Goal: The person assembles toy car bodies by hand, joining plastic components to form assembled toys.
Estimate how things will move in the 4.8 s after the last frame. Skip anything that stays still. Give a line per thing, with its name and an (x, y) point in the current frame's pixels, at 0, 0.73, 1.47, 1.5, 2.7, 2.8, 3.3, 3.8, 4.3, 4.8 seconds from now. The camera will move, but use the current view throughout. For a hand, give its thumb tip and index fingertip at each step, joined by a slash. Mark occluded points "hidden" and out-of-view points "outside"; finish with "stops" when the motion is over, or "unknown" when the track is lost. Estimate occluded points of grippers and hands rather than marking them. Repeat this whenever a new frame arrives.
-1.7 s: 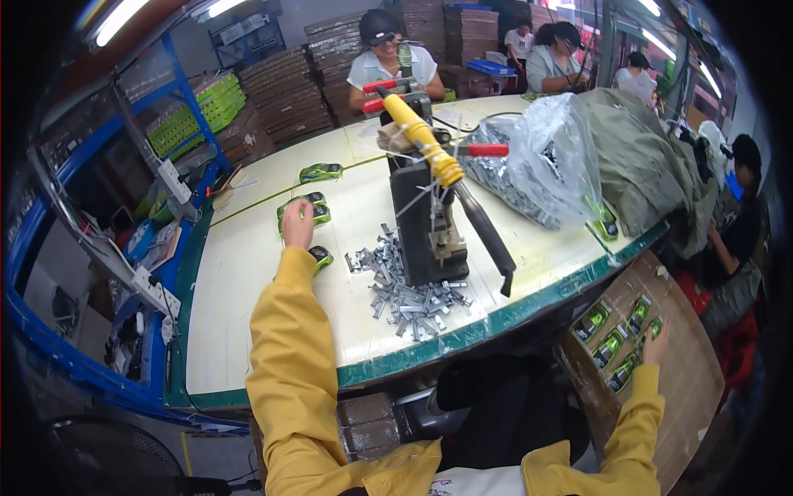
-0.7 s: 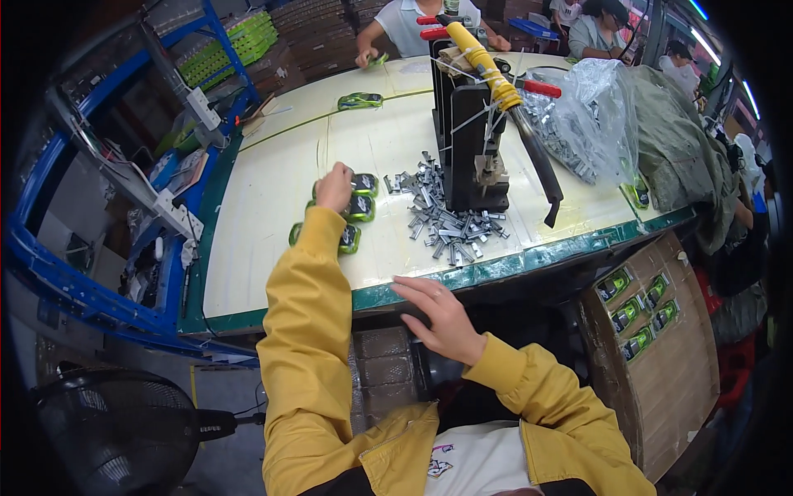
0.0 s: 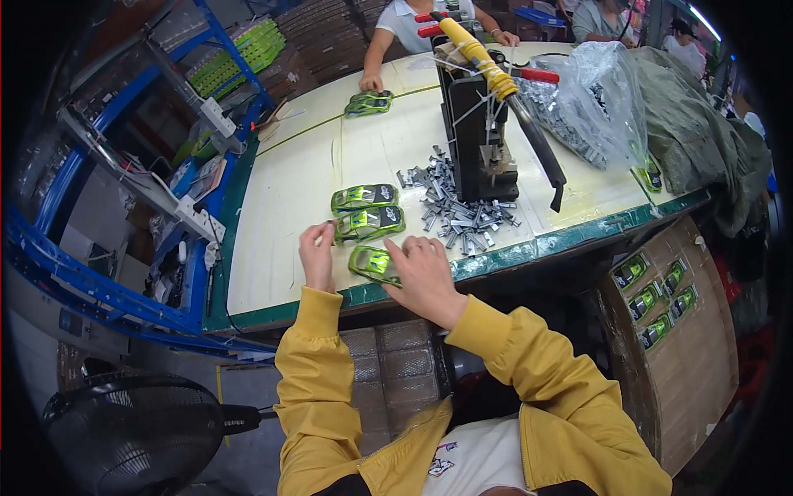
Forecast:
green toy car body: (377, 265) (401, 265) (398, 265) (397, 265) (401, 251) (410, 255) (507, 306) (548, 266) (551, 260) (554, 260)
small gray plastic piece: (332, 223) (375, 254) (380, 246) (379, 247) hidden hidden hidden hidden hidden hidden
small gray plastic piece: hidden hidden hidden hidden hidden hidden hidden hidden (420, 162) (405, 143)
left hand: (332, 227)/(333, 225) (377, 242)/(376, 247) (379, 243)/(374, 252) (379, 243)/(374, 252) (358, 266)/(352, 258) (348, 259)/(346, 254) (425, 213)/(424, 203) (438, 198)/(433, 195) (416, 158)/(422, 139) (405, 154)/(407, 146)
right hand: (392, 282)/(391, 239) (415, 285)/(413, 234) (410, 280)/(395, 228) (408, 279)/(391, 227) (402, 274)/(384, 250) (402, 273)/(382, 250) (528, 277)/(508, 264) (569, 238)/(548, 228) (577, 231)/(554, 218) (582, 231)/(560, 219)

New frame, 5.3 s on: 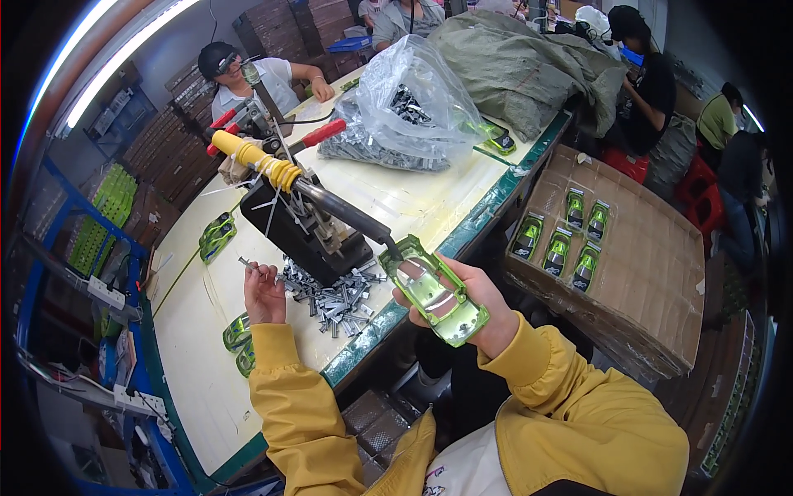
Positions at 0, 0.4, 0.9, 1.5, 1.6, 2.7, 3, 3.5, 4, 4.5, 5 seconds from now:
small gray plastic piece: (245, 262) (249, 262) (201, 286) (189, 303) (188, 302) (216, 275) (225, 266) (257, 258) stops
left hand: (252, 272)/(253, 264) (255, 270)/(255, 264) (203, 288)/(206, 284) (190, 303)/(192, 299) (189, 302)/(192, 297) (60, 350)/(49, 356) (229, 266)/(227, 258) (262, 259)/(264, 256) unknown

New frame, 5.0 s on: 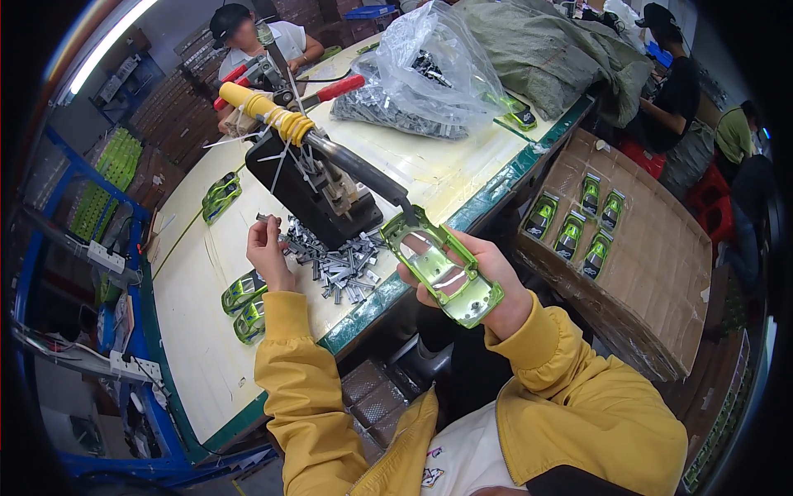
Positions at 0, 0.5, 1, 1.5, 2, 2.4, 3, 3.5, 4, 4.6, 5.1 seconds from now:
green toy car body: (441, 267) (469, 273) (631, 269) (623, 260) (622, 276) stops
green toy car body: (253, 320) (253, 320) (253, 320) (253, 320) (253, 320) (255, 325) (265, 322) (284, 354) (451, 288) (446, 261) (448, 262)
small gray plastic piece: (265, 218) (265, 219) (263, 220) (212, 244) (223, 306) (245, 317) hidden hidden hidden hidden hidden
left hand: (271, 218)/(273, 220) (267, 219)/(269, 218) (271, 221)/(272, 221) (220, 245)/(213, 236) (218, 303)/(223, 299) (241, 313)/(245, 307) (247, 325)/(243, 317) (246, 331)/(247, 314) (322, 269)/(320, 258) (296, 253)/(297, 250) (294, 251)/(296, 251)
right hand: (447, 228)/(411, 232) (481, 237)/(455, 244) (632, 258)/(648, 241) (619, 253)/(631, 231) (281, 339)/(248, 319) (276, 331)/(246, 298) (272, 331)/(235, 319) (302, 363)/(272, 334) (454, 252)/(424, 257) (453, 225)/(417, 226) (455, 225)/(419, 225)

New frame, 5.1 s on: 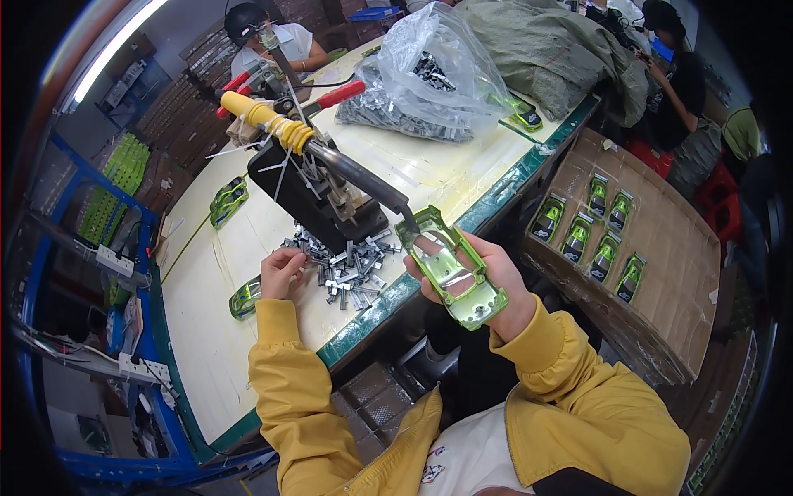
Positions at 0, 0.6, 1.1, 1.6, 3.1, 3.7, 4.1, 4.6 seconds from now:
green toy car body: (451, 268) (453, 266) (453, 265) (450, 267) (438, 276) stops
small gray plastic piece: (305, 259) (303, 259) (294, 253) (296, 254) (268, 239) (266, 245) stops
left hand: (300, 256)/(302, 256) (299, 254)/(301, 256) (289, 250)/(289, 253) (289, 249)/(289, 254) (259, 246)/(261, 228) (260, 244)/(261, 233) (264, 242)/(267, 234) (258, 244)/(262, 238)
right hand: (458, 230)/(422, 231) (458, 228)/(423, 229) (459, 224)/(423, 227) (457, 228)/(421, 230) (442, 237)/(407, 236) stops

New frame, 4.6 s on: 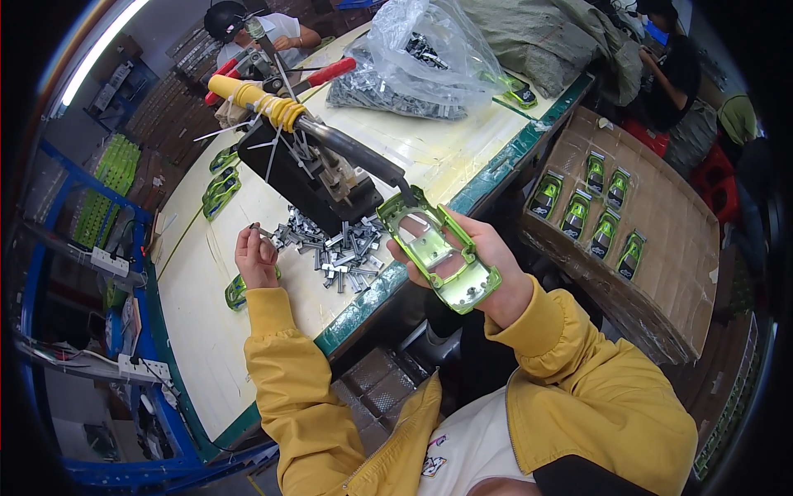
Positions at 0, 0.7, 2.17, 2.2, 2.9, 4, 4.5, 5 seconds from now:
green toy car body: (439, 249) (638, 214) (642, 208) stops
green toy car body: (240, 290) (240, 290) (256, 281) (257, 282) (259, 293) (274, 286) (391, 339) (450, 244)
small gray plastic piece: (263, 232) (248, 226) (235, 292) (235, 291) (235, 294) hidden hidden hidden
left hand: (253, 230)/(257, 224) (235, 235)/(240, 226) (232, 290)/(233, 290) (233, 291)/(234, 291) (233, 289)/(234, 292) (223, 297)/(225, 296) (256, 269)/(251, 258) (284, 235)/(280, 231)
right hand: (442, 210)/(406, 212) (643, 201)/(645, 195) (265, 293)/(239, 264) (266, 295)/(239, 266) (263, 304)/(236, 268) (257, 308)/(238, 296) (377, 318)/(349, 296) (458, 207)/(426, 209)

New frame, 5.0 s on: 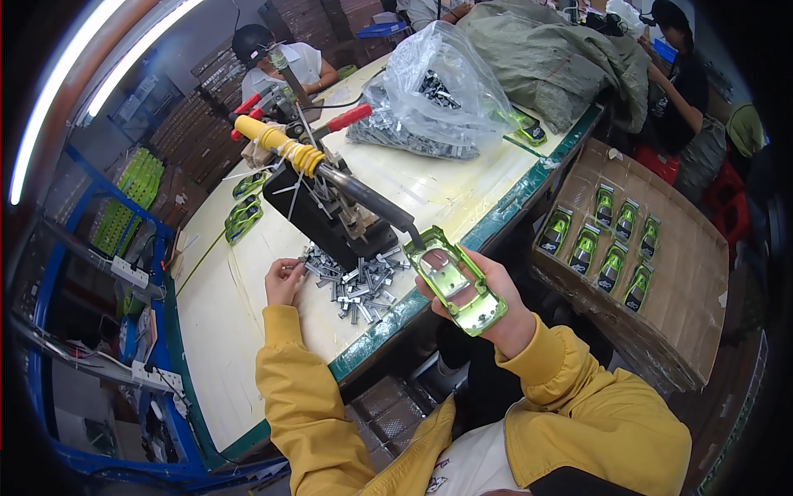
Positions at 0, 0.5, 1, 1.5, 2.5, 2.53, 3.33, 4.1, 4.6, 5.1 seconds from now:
small gray plastic piece: (301, 262) (273, 252) stops
left hand: (300, 266)/(296, 262) (276, 260)/(275, 264) (274, 263)/(269, 254) (277, 260)/(273, 248) stops

